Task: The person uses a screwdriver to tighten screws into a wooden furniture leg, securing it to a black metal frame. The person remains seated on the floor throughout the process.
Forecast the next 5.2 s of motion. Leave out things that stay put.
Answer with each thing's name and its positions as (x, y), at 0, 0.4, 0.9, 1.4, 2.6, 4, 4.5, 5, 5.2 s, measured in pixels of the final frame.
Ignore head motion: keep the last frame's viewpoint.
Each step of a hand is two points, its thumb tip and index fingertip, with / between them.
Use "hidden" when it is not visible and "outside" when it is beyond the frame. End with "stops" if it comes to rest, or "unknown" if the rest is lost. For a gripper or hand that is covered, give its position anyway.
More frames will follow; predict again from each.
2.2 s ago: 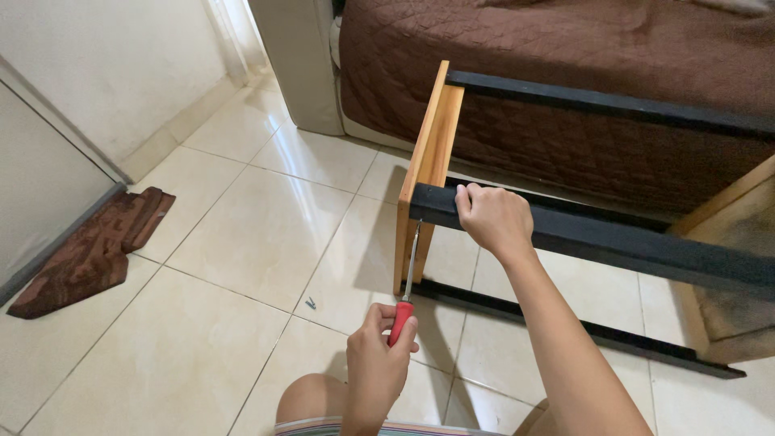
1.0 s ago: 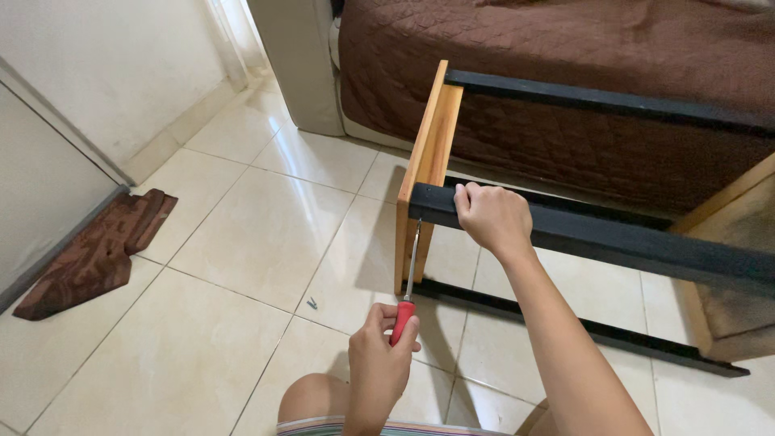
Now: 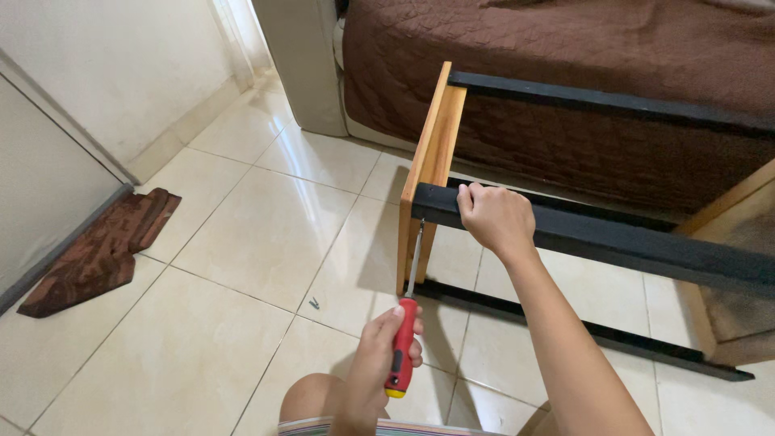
left hand: (397, 308)/(418, 313) (402, 309)/(410, 315) (402, 308)/(410, 317) (400, 305)/(394, 303) (396, 309)/(405, 310) (396, 303)/(421, 306) (409, 301)/(406, 296) (400, 308)/(395, 290) (403, 298)/(401, 288)
right hand: (463, 188)/(472, 205) (461, 188)/(471, 206) (461, 188)/(471, 205) (461, 189)/(471, 206) (461, 188)/(471, 205) (443, 322)/(427, 346) (405, 346)/(400, 347) (414, 360)/(383, 340) (400, 359)/(396, 350)

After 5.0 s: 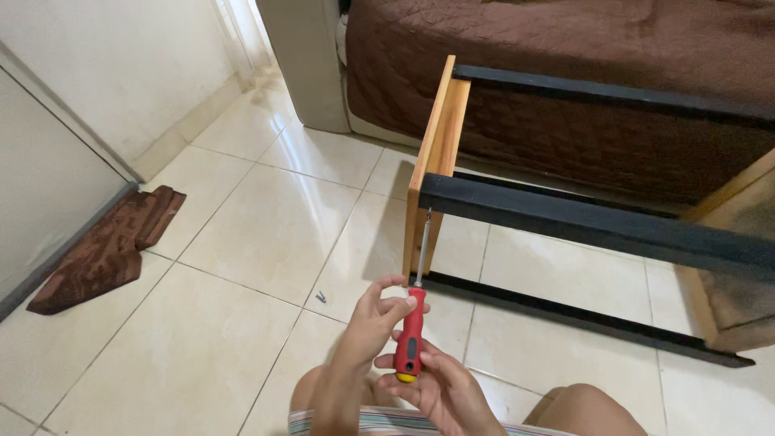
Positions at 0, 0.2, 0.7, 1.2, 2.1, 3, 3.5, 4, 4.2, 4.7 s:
left hand: (410, 300)/(404, 282) (413, 290)/(410, 281) (408, 300)/(404, 280) (424, 309)/(404, 297) (417, 301)/(394, 277) (421, 306)/(394, 274) (402, 293)/(397, 276) (414, 304)/(389, 273) (409, 299)/(389, 269) (408, 298)/(401, 276)
right hand: (425, 351)/(393, 331) (411, 351)/(406, 342) (427, 351)/(399, 325) (407, 348)/(409, 331) (422, 347)/(396, 324) (405, 347)/(404, 321) (405, 347)/(388, 330) (410, 332)/(390, 327) (415, 346)/(395, 318) (410, 338)/(389, 323)

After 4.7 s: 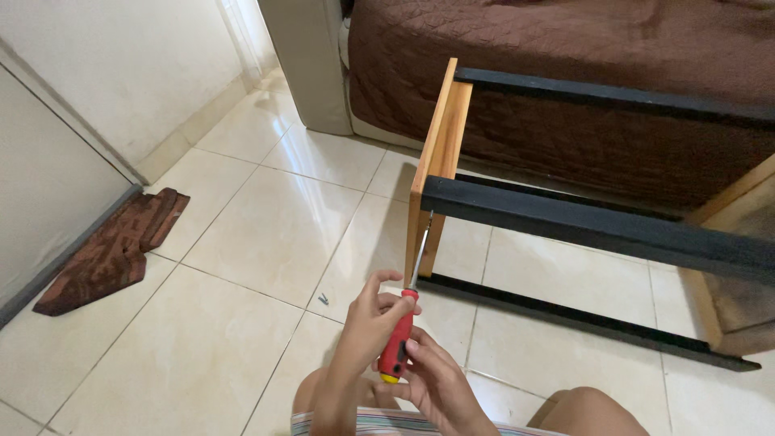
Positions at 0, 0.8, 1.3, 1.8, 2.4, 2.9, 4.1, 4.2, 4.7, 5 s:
left hand: (409, 298)/(402, 276) (403, 299)/(397, 274) (415, 306)/(392, 270) (429, 311)/(398, 277) (429, 314)/(396, 272) (426, 307)/(398, 275) (418, 298)/(396, 271) (412, 295)/(398, 272) (420, 304)/(397, 273) (410, 296)/(404, 273)
right hand: (411, 338)/(390, 324) (412, 348)/(394, 321) (405, 338)/(389, 334) (402, 346)/(408, 338) (412, 343)/(397, 335) (414, 347)/(403, 324) stops

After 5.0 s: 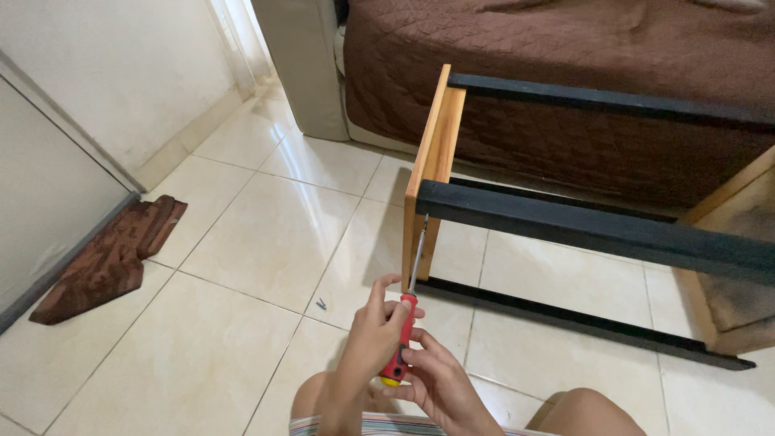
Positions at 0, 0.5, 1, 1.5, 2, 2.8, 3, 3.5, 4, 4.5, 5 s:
red-handled screwdriver: (407, 310) (411, 311) (407, 310) (410, 312) (410, 312) (423, 317) (422, 317) (419, 314) (414, 312) stops
left hand: (406, 300)/(400, 277) (416, 307)/(394, 276) (423, 311)/(398, 278) (427, 309)/(397, 275) (411, 305)/(399, 277) (439, 226)/(422, 229) (427, 217)/(421, 226) (414, 235)/(410, 241) (433, 318)/(408, 305) (409, 294)/(403, 274) (420, 303)/(390, 275)
right hand: (410, 351)/(395, 332) (402, 345)/(390, 331) (402, 348)/(394, 329) (405, 353)/(404, 328) (415, 354)/(400, 334) (402, 357)/(405, 342) (429, 345)/(407, 337) (417, 345)/(412, 334) (410, 350)/(414, 326) (421, 355)/(400, 342) (416, 347)/(408, 338)

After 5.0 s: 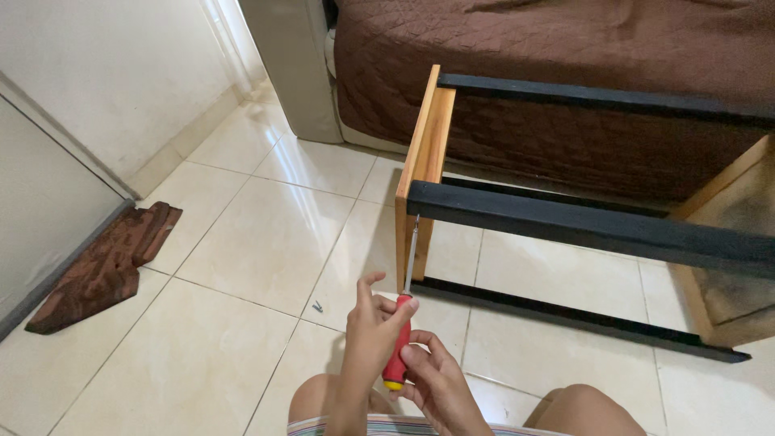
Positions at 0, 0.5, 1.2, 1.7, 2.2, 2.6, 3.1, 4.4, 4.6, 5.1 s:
left hand: (413, 302)/(383, 274) (414, 299)/(381, 275) (420, 310)/(385, 277) (412, 301)/(387, 275) (400, 301)/(389, 279) (419, 313)/(388, 282) (395, 300)/(390, 280) (413, 307)/(387, 276) (410, 306)/(389, 278) (420, 312)/(386, 275)
right hand: (410, 346)/(403, 337) (398, 356)/(399, 334) (398, 357)/(398, 337) (398, 357)/(394, 330) (412, 353)/(394, 336) (401, 351)/(402, 338) (400, 356)/(397, 334) (405, 352)/(399, 338) (404, 344)/(386, 340) (403, 352)/(403, 340)

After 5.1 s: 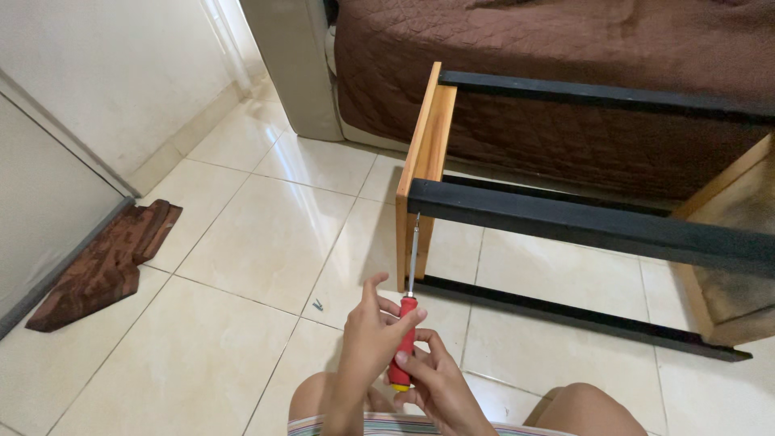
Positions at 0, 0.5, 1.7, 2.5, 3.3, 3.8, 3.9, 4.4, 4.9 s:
red-handled screwdriver: (408, 311) (407, 312) (408, 312) (406, 310) (433, 321) (432, 318) (432, 317) (430, 313) (415, 323)
small metal screw: (418, 219) (418, 220) (418, 220) (419, 219) (418, 219) (417, 221) (418, 223) (424, 226) (401, 241)
left hand: (420, 311)/(387, 274) (406, 307)/(386, 274) (421, 315)/(387, 278) (414, 306)/(388, 275) (420, 220)/(415, 222) (415, 221)/(414, 229) (414, 221)/(417, 232) (416, 230)/(425, 231) (397, 252)/(404, 253)
right hand: (404, 350)/(403, 339) (414, 348)/(394, 333) (400, 348)/(402, 333) (394, 343)/(383, 343) (410, 354)/(415, 343) (412, 349)/(416, 342) (411, 349)/(415, 341) (413, 347)/(410, 339) (400, 367)/(398, 351)

